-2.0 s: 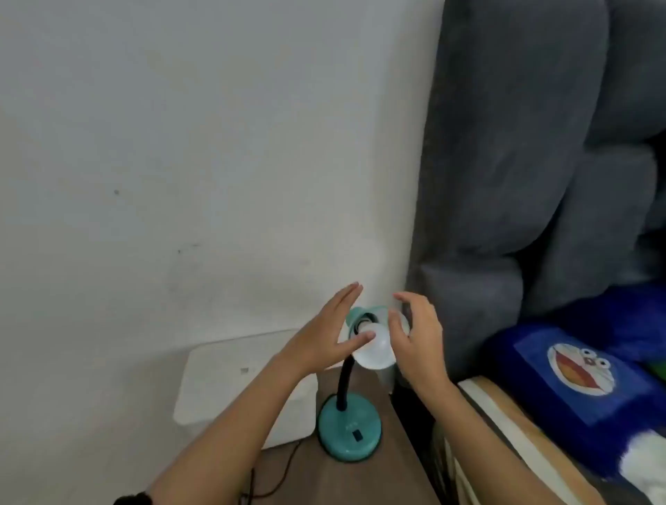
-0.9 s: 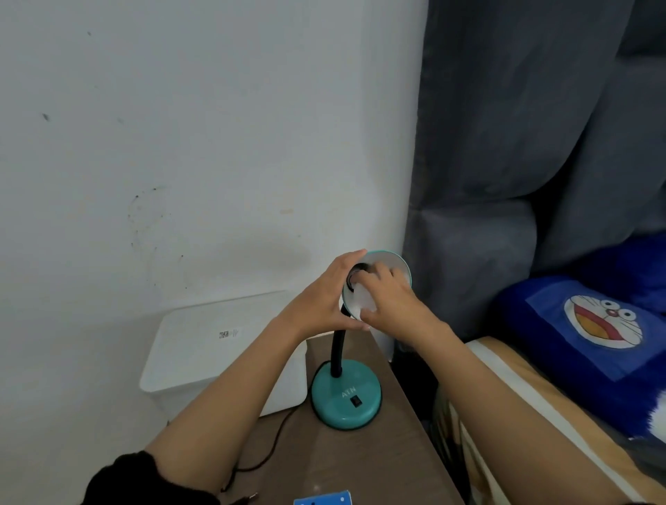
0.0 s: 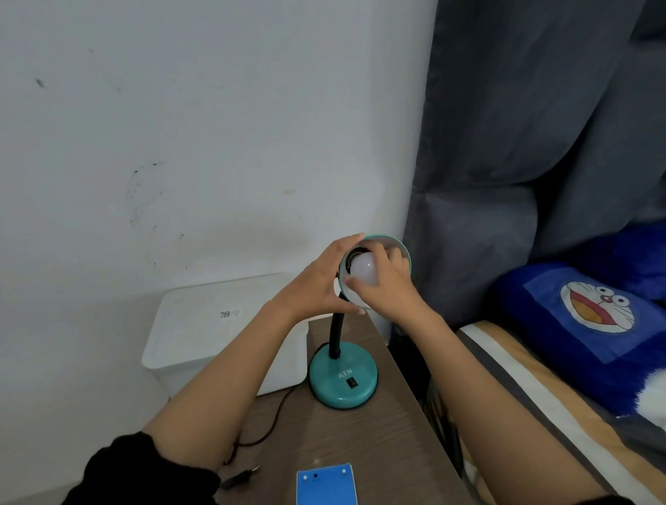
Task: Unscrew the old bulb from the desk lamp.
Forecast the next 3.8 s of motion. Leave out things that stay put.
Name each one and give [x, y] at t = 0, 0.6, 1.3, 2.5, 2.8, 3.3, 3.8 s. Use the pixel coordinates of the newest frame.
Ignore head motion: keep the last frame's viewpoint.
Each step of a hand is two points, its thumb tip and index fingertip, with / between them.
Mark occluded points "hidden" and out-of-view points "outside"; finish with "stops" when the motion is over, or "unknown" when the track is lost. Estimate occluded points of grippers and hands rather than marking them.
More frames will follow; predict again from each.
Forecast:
right hand: [347, 274]/[360, 239] [347, 269]/[368, 251] [349, 269]/[371, 240] [358, 286]/[355, 250] [354, 274]/[359, 250] [348, 263]/[364, 242] [347, 268]/[358, 249]

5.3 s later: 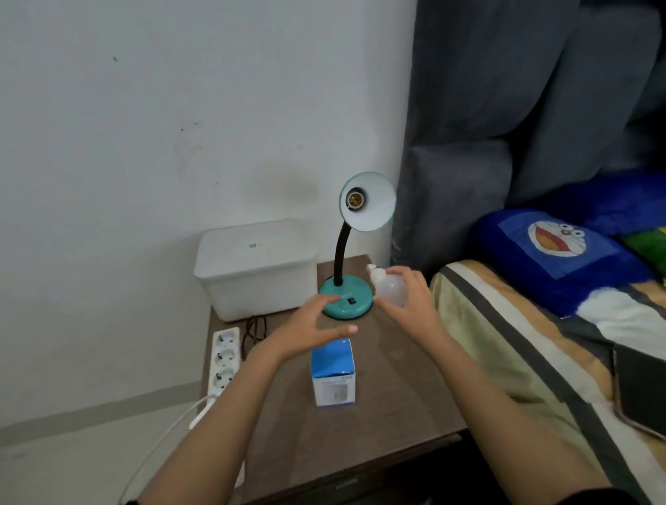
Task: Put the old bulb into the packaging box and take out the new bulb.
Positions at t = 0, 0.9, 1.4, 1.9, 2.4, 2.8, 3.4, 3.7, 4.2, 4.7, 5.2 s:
white light bulb: [388, 285] [357, 350] [346, 335] stops
white light bulb: hidden hidden hidden [326, 350] [326, 350] [326, 350] [331, 348] [331, 344] [341, 344] [355, 344] [368, 348]
left hand: [357, 330]/[341, 295] [343, 375]/[326, 326] [342, 374]/[325, 325] [340, 373]/[306, 319] [339, 373]/[310, 323] [337, 374]/[309, 323] [344, 375]/[315, 323] [340, 371]/[314, 324] stops
right hand: [375, 301]/[385, 273] [356, 346]/[359, 322] [337, 357]/[333, 336] [332, 302]/[339, 315] [326, 351]/[329, 332] [322, 362]/[325, 336] [330, 362]/[334, 344] [323, 355]/[330, 325] [331, 362]/[333, 328] [347, 362]/[355, 331] [356, 358]/[365, 344]

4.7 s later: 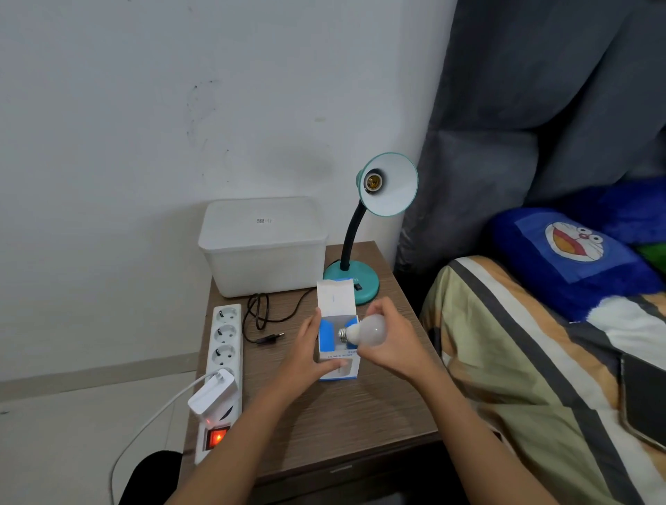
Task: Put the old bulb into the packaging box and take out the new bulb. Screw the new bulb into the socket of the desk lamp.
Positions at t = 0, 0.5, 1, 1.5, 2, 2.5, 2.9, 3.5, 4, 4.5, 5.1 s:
white light bulb: [365, 331] [377, 336] [371, 296] [362, 307] [358, 323] [357, 324] [360, 327] [403, 200] [386, 188] [382, 186] [380, 185]
blue and white bulb carton: [338, 346] [337, 347] [331, 346] [330, 345] [330, 346] [332, 344] [331, 344] [324, 342] stops
left hand: [348, 359]/[318, 307] [344, 357]/[318, 306] [336, 357]/[310, 302] [334, 357]/[310, 306] [331, 341]/[316, 310] [324, 340]/[315, 309] [326, 340]/[316, 309] [375, 211]/[355, 165] [385, 213]/[376, 148] [380, 215]/[376, 156] [379, 215]/[375, 157]
right hand: [356, 348]/[367, 317] [364, 345]/[373, 332] [357, 291]/[375, 287] [345, 304]/[353, 299] [341, 332]/[352, 314] [340, 334]/[350, 315] [342, 331]/[354, 320] [392, 202]/[401, 203] [379, 183]/[386, 193] [374, 187]/[384, 187] [366, 191]/[386, 178]

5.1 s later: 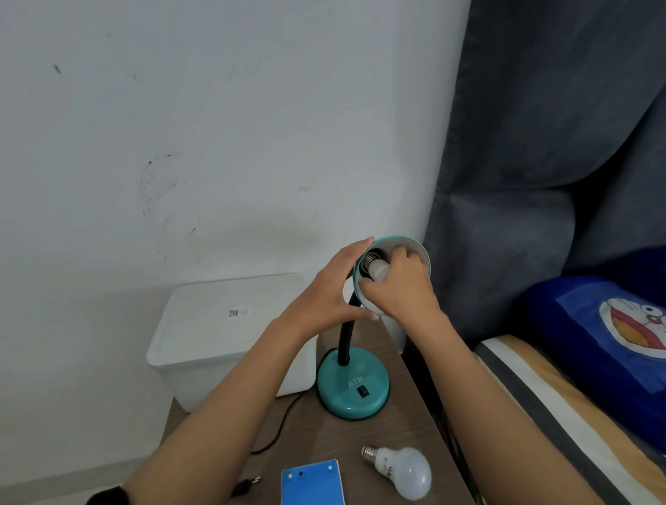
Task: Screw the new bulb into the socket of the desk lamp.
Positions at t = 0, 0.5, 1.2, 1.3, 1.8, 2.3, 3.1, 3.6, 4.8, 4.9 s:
white light bulb: [382, 272] [386, 280] [390, 276] [388, 275] [388, 279] [390, 278] [397, 275] [386, 282] [389, 279] [390, 276]
right hand: [364, 280]/[389, 259] [368, 280]/[392, 270] [379, 293]/[398, 259] [385, 294]/[393, 256] [369, 283]/[396, 258] [370, 278]/[394, 276] [383, 264]/[410, 275] [366, 286]/[392, 257] [369, 282]/[402, 252] [372, 278]/[399, 266]

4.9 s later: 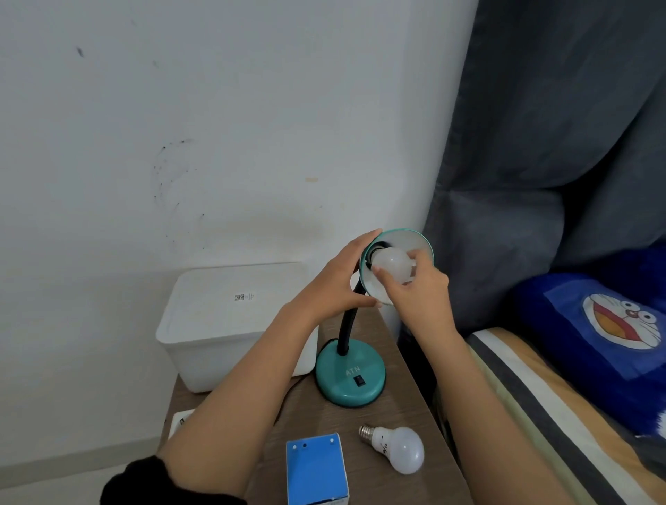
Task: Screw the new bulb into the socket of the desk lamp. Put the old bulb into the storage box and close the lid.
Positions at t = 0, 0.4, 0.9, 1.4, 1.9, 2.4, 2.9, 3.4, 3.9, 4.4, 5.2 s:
white plastic storage box lid: [240, 299] [240, 299] [240, 299] [240, 299] [240, 299] [240, 299] [243, 299] [232, 273] [321, 423] outside outside
left hand: [381, 305]/[379, 233] [382, 305]/[380, 233] [386, 304]/[381, 232] [392, 301]/[380, 229] [374, 294]/[365, 224] [220, 292]/[202, 274] [201, 311]/[179, 291] [180, 289]/[143, 265] [239, 497]/[190, 413] outside outside
right hand: [377, 265]/[401, 256] [373, 274]/[397, 249] [377, 259]/[403, 252] [375, 264]/[400, 255] [387, 252]/[399, 233] [286, 289]/[310, 266] [288, 298]/[298, 298] [285, 272]/[302, 260] [412, 446]/[433, 403] outside outside

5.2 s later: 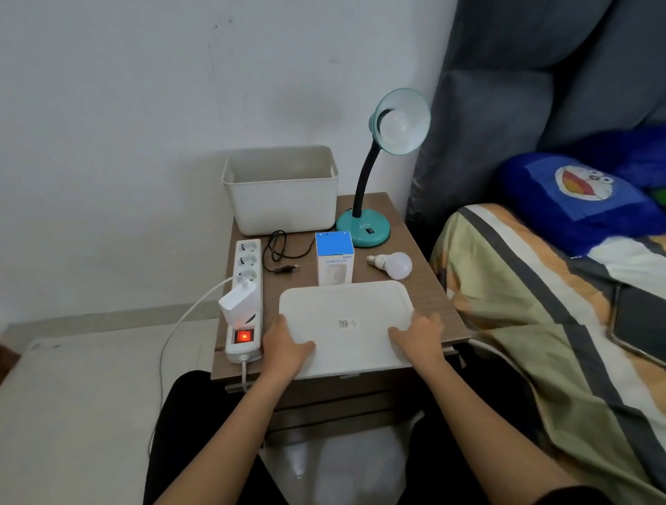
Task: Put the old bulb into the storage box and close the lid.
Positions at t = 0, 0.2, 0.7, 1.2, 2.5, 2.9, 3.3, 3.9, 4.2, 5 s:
white light bulb: [393, 264] [393, 264] [388, 263] [382, 234] [297, 179] stops
white plastic storage box lid: [348, 327] [347, 326] [348, 326] [348, 326] [348, 326] [348, 326] [348, 326] [347, 325] [351, 329] [332, 227]
left hand: [312, 343]/[292, 325] [313, 330]/[286, 305] [314, 275]/[305, 278] [307, 259]/[300, 266] [271, 183]/[268, 186] [271, 152]/[266, 157] [303, 242]/[296, 245] [310, 328]/[278, 311] [314, 335]/[286, 316] [290, 236]/[254, 208]
right hand: [391, 325]/[411, 320] [394, 322]/[411, 311] [388, 267]/[394, 256] [378, 239]/[383, 224] [293, 182]/[301, 177] [325, 152]/[331, 148] [371, 224]/[377, 220] [389, 322]/[410, 309] [393, 328]/[413, 318] [383, 223]/[408, 206]

